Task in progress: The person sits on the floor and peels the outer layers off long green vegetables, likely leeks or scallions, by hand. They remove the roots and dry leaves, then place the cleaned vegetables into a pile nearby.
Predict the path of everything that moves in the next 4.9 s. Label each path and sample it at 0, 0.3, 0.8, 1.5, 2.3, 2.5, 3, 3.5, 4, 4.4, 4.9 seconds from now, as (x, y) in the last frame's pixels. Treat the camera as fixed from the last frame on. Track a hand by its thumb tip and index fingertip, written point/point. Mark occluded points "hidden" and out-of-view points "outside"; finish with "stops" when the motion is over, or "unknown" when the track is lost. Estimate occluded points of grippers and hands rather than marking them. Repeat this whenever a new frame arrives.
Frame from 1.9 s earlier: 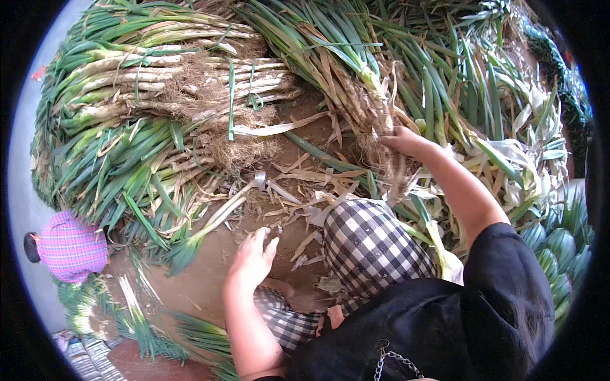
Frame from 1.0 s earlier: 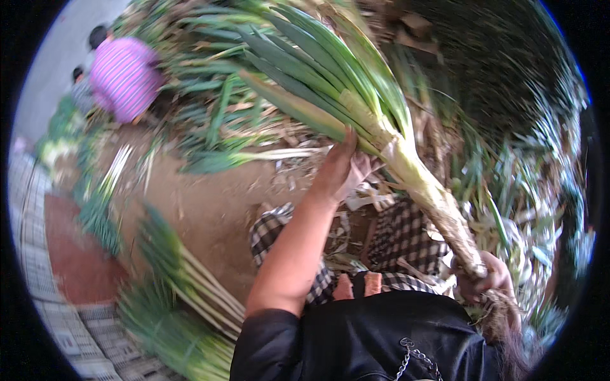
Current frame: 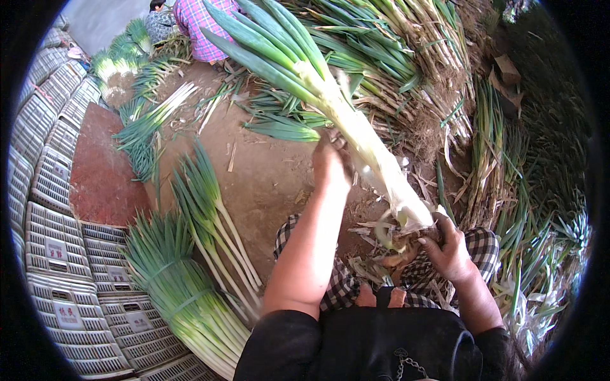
thick leek with broad green leaves: (351, 124) (345, 144) (362, 136) (357, 155) (340, 178) (286, 162) (322, 120) (330, 153) (368, 180) (305, 156) (308, 164)
left hand: (323, 125)/(349, 123) (304, 123)/(326, 115) (392, 151)/(394, 152) (358, 132)/(368, 147) (311, 131)/(314, 143) (250, 127)/(259, 143) (305, 130)/(357, 140) (305, 112)/(328, 116) (359, 133)/(372, 122) (280, 111)/(289, 117) (263, 123)/(292, 125)
right hand: (422, 242)/(434, 213) (412, 256)/(425, 228) (419, 263)/(409, 251) (412, 213)/(418, 181) (478, 257)/(452, 257) (483, 295)/(477, 301) (393, 246)/(397, 206) (375, 268)/(385, 254) (362, 167)/(374, 144) (416, 244)/(425, 235) (367, 225)/(363, 219)

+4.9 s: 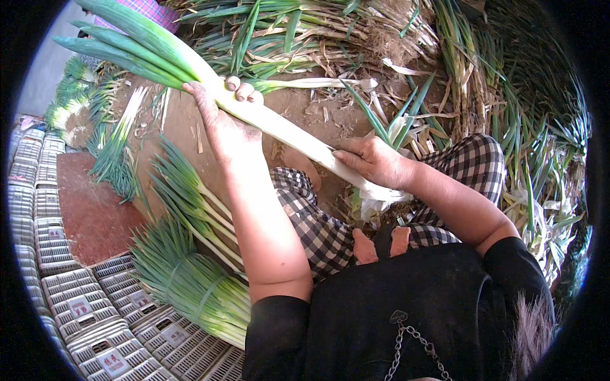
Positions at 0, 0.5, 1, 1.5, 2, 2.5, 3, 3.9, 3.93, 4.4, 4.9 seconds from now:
thick leek with broad green leaves: (250, 112) (233, 108) (254, 113) (247, 109) (264, 128) (310, 114) (216, 110) (237, 106) (238, 105) (252, 113) (258, 105)
left hand: (185, 90)/(219, 80) (187, 100)/(226, 92) (222, 72)/(234, 92) (206, 72)/(224, 87) (237, 88)/(243, 99) (271, 69)/(276, 82) (191, 85)/(202, 92) (218, 67)/(228, 86) (219, 67)/(229, 86) (210, 69)/(225, 102) (254, 73)/(255, 87)
right hand: (341, 158)/(337, 153) (352, 133)/(339, 141) (411, 111)/(397, 117) (357, 143)/(328, 142) (383, 216)/(377, 194) (458, 261)/(466, 240) (572, 212)/(577, 209) (373, 166)/(367, 153) (374, 166)/(368, 155) (368, 185)/(350, 189) (408, 180)/(407, 153)

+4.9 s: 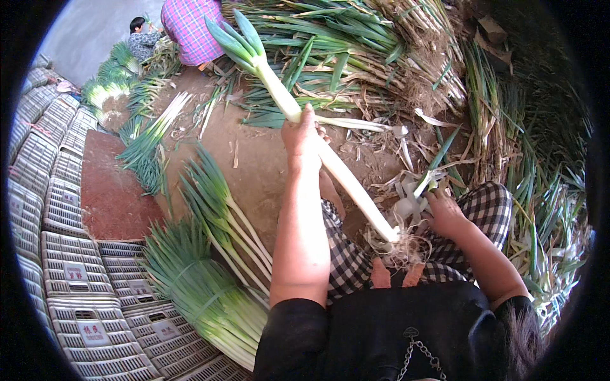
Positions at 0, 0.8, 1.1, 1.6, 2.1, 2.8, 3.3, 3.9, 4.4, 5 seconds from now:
long curved leek: hidden hidden hidden hidden (498, 161) (557, 169) (486, 122) (393, 125) (380, 123) (380, 133)
left hand: (308, 103)/(307, 116) (203, 202)/(198, 203) (300, 153)/(294, 147) (380, 168)/(373, 160) (390, 162)/(382, 154) (443, 160)/(441, 152) (452, 75)/(462, 77) (387, 99)/(384, 99) (355, 87)/(361, 90) (299, 93)/(309, 97)
right hand: (424, 217)/(426, 193) (528, 196)/(526, 198) (492, 238)/(493, 235) (494, 211)/(495, 210) (490, 200)/(496, 200) (571, 240)/(565, 238) (519, 268)/(514, 257) (403, 111)/(397, 120) (439, 112)/(430, 123) (574, 230)/(572, 232)

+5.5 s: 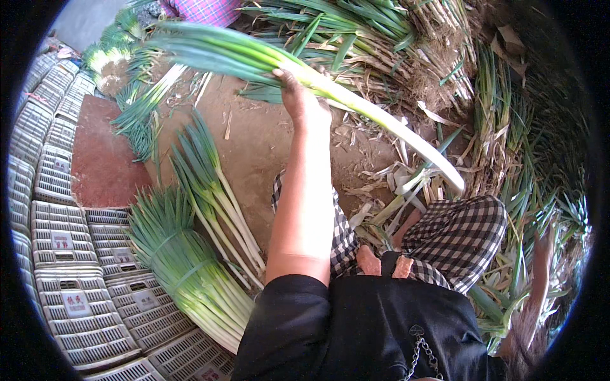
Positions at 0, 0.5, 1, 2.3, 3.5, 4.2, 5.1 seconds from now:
long curved leek: (334, 92) (338, 99) (395, 82) (283, 128) (310, 108) (373, 118) (326, 120)
left hand: (274, 71)/(291, 62) (320, 68)/(329, 70) (416, 220)/(411, 215) (231, 83)/(238, 93) (284, 87)/(311, 114) (369, 98)/(375, 104) (319, 79)/(318, 86)
right hand: (536, 228)/(547, 215) (398, 220)/(398, 205) (433, 171)/(420, 164) (553, 232)/(547, 228) (382, 222)/(382, 236) (413, 167)/(399, 189) (421, 216)/(416, 216)

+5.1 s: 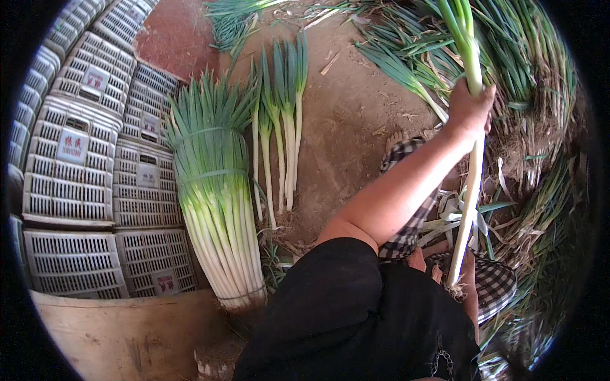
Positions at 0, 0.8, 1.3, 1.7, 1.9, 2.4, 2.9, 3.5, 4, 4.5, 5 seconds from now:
long curved leek: (475, 119) hidden hidden hidden hidden (333, 105) stops
slender leek with few green leaves: hidden hidden hidden (533, 229) (542, 241) (538, 303) (535, 184) (512, 155) (496, 144) (437, 93) (481, 110)
left hand: (493, 88)/(484, 91) (376, 119)/(371, 111) (492, 212)/(493, 198) (490, 214)/(490, 202) (498, 220)/(497, 209) (521, 239)/(508, 234) (541, 155)/(537, 155) (517, 131)/(509, 135) (467, 94)/(481, 106) (413, 25)/(436, 40) (473, 67)/(486, 75)
right hand: (462, 248)/(455, 245) (530, 245)/(530, 241) (503, 262)/(506, 266) (521, 240)/(518, 243) (520, 263)/(515, 262) outside/(480, 376) (449, 336)/(450, 325) (526, 167)/(521, 167) (535, 259)/(528, 257) (491, 363)/(497, 363) (459, 241)/(468, 224)

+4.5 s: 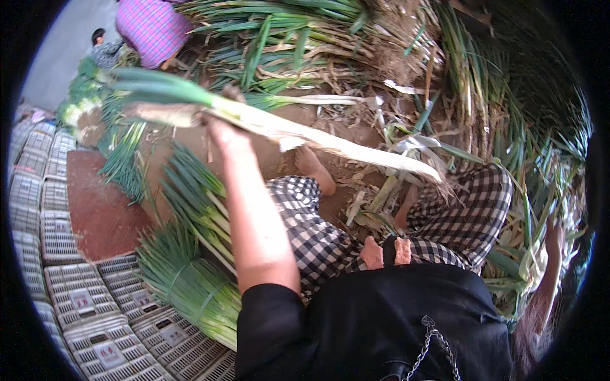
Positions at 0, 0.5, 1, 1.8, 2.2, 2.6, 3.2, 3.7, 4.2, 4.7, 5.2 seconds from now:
slender leek with few green leaves: (262, 122) (293, 103) (297, 70) (303, 99) (278, 123) (288, 130) (302, 114) (283, 111) (283, 105) (307, 109) (285, 119)
left hand: (194, 100)/(219, 87) (249, 82)/(266, 70) (379, 147)/(391, 144) (321, 96)/(319, 97) (251, 102)/(260, 109) (261, 110)/(267, 115) (290, 88)/(300, 97) (283, 89)/(296, 103) (297, 91)/(306, 96) (314, 91)/(321, 90) (276, 91)/(286, 107)
right hand: (551, 221)/(557, 214) (391, 211)/(390, 186) (379, 179)/(387, 154) (354, 122)/(347, 124) (439, 141)/(419, 135) (558, 211)/(559, 206) (372, 176)/(381, 135) (373, 169)/(371, 160) (381, 163)/(381, 158) (417, 134)/(409, 137) (382, 189)/(388, 157)

